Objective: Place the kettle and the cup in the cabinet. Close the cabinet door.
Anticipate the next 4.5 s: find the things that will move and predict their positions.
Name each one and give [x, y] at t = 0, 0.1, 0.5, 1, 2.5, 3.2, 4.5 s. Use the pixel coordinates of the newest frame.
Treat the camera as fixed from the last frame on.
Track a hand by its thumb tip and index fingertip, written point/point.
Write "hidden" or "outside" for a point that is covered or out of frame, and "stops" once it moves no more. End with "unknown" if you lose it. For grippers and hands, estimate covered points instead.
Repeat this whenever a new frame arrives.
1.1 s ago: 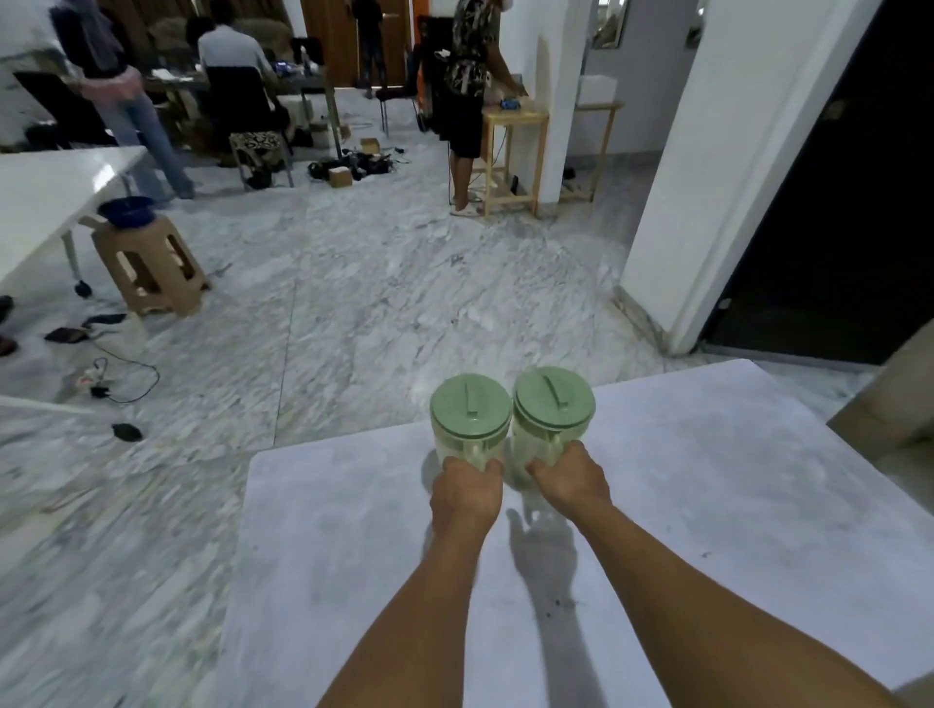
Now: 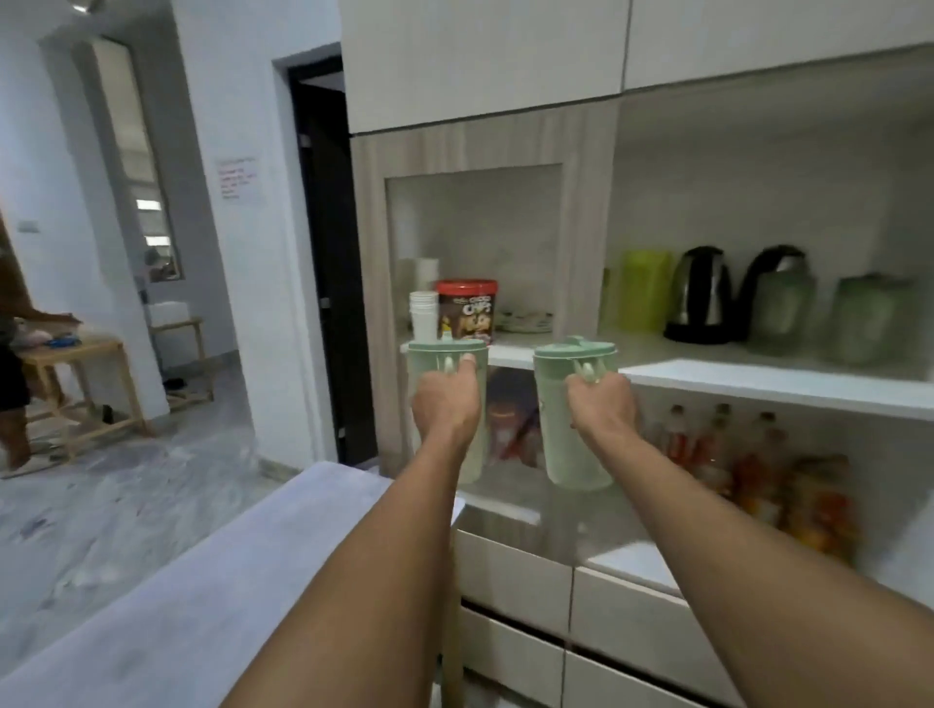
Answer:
green lidded plastic pitcher: [450, 406] [516, 385] [668, 328] [637, 321] [603, 304] [603, 304] hidden
green lidded plastic pitcher: [575, 415] [644, 397] [794, 337] [714, 323] [660, 308] stops
left hand: [468, 353]/[469, 379] [540, 333]/[534, 362] [691, 289]/[685, 314] [656, 296]/[639, 310] [638, 298]/[632, 310] [737, 352]/[718, 363] unknown
right hand: [570, 374]/[574, 390] [645, 359]/[647, 376] [799, 311]/[792, 329] [709, 306]/[710, 317] [676, 328]/[689, 328] [818, 380]/[829, 378] unknown

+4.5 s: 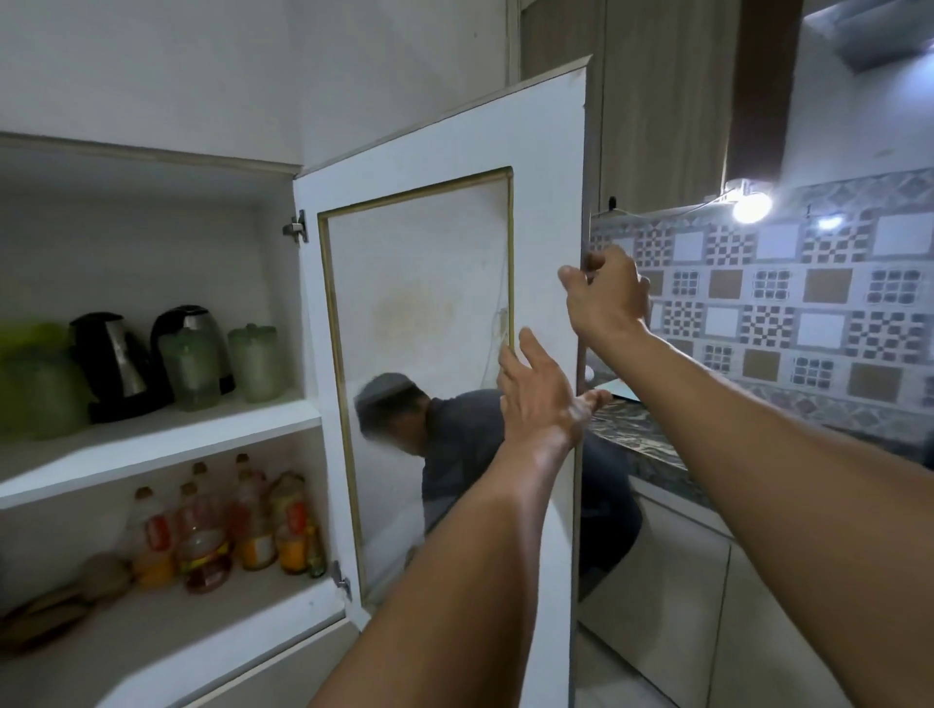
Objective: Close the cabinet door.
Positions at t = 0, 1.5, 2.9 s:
wood-framed glass cabinet door: [438, 394] outside [20, 348]
left hand: [606, 391]/[528, 328] outside outside
right hand: [566, 262]/[580, 267] outside outside

